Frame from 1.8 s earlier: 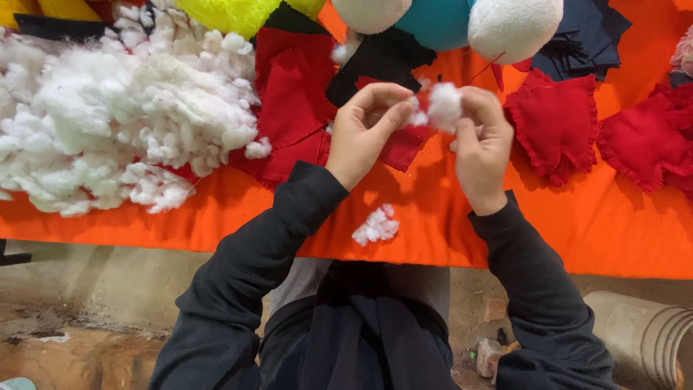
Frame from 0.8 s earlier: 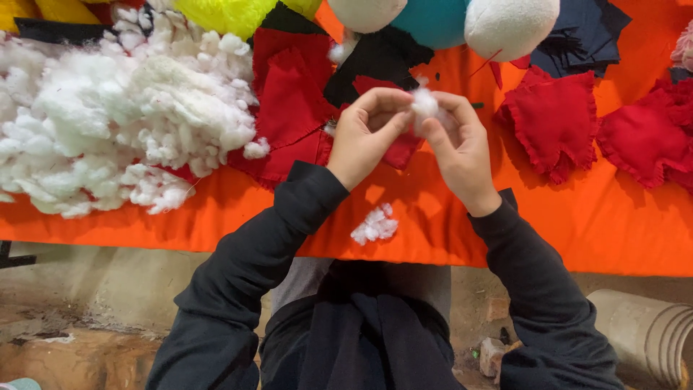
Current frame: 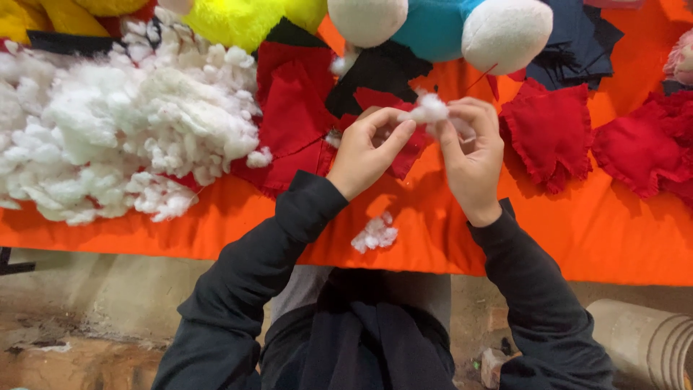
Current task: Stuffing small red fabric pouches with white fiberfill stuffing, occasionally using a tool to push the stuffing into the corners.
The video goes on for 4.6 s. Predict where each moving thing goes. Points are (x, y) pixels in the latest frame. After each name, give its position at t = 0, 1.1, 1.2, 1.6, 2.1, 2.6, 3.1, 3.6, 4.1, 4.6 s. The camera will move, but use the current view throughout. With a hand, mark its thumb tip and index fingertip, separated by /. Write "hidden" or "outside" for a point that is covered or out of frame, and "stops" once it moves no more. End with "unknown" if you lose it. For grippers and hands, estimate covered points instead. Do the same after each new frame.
white fiberfill tuft: (431, 109) (444, 107) (428, 108) (425, 124) (434, 121) (416, 129) (427, 132) (421, 125) (431, 122) (409, 116)
left hand: (416, 124)/(416, 120) (361, 88)/(320, 47) (403, 112)/(398, 78) (423, 136)/(426, 117) (417, 124)/(420, 111) (418, 136)/(422, 108) (422, 129)/(424, 120) (421, 134)/(424, 118) (418, 133)/(421, 116) (417, 119)/(419, 99)
right hand: (445, 119)/(448, 110) (440, 126)/(449, 94) (430, 128)/(443, 96) (429, 129)/(435, 115) (463, 113)/(466, 110) (429, 130)/(427, 121) (443, 125)/(445, 122) (428, 128)/(426, 115) (455, 117)/(462, 109) (423, 136)/(417, 115)

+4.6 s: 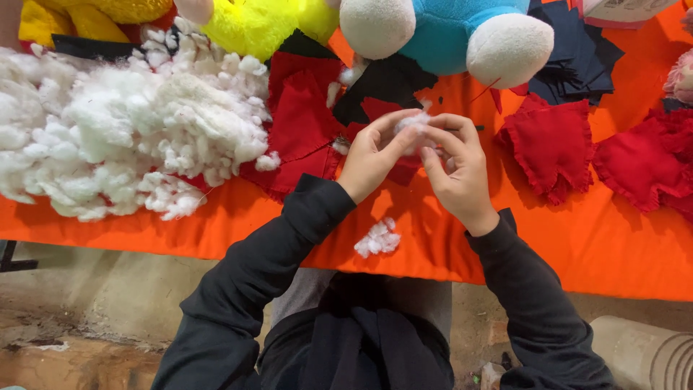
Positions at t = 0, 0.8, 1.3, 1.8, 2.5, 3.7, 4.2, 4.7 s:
white fiberfill tuft: (413, 124) (418, 138) (433, 122) (423, 126) (487, 109) (470, 119) (425, 143) (445, 149)
red fabric pouch: (393, 140) (393, 140) (393, 140) (393, 140) (398, 134) (388, 125) (393, 120) (407, 122)
left hand: (420, 127)/(423, 108) (425, 134)/(426, 119) (416, 125)/(413, 104) (425, 136)/(426, 118) (427, 170)/(414, 149) (408, 148)/(399, 145) (412, 133)/(416, 126) (425, 148)/(429, 140)
right hand: (427, 143)/(420, 123) (427, 144)/(432, 131) (462, 124)/(466, 117) (435, 134)/(437, 118) (483, 107)/(501, 90) (466, 121)/(468, 112) (425, 138)/(427, 133) (434, 146)/(455, 128)

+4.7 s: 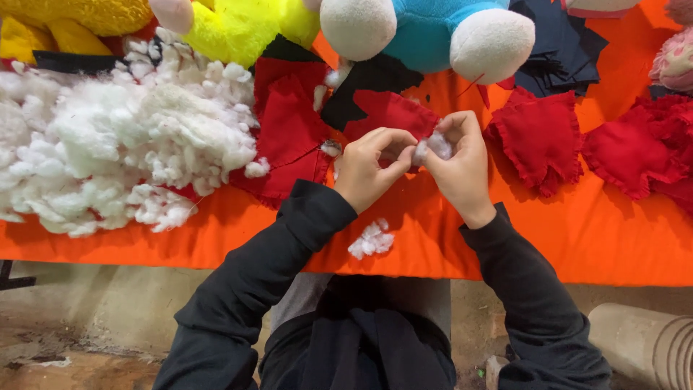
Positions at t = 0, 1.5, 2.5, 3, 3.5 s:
white fiberfill tuft: (433, 148) (401, 142) (425, 171) (428, 166) (422, 138)
red fabric pouch: (393, 124) (378, 116) (404, 113) (409, 115) (389, 111)
left hand: (413, 149)/(417, 140) (401, 134)/(401, 122) (419, 157)/(426, 154) (422, 154)/(424, 147) (407, 141)/(411, 137)
right hand: (422, 145)/(442, 128) (413, 145)/(407, 129) (414, 143)/(427, 141) (414, 150)/(423, 144) (417, 138)/(419, 131)

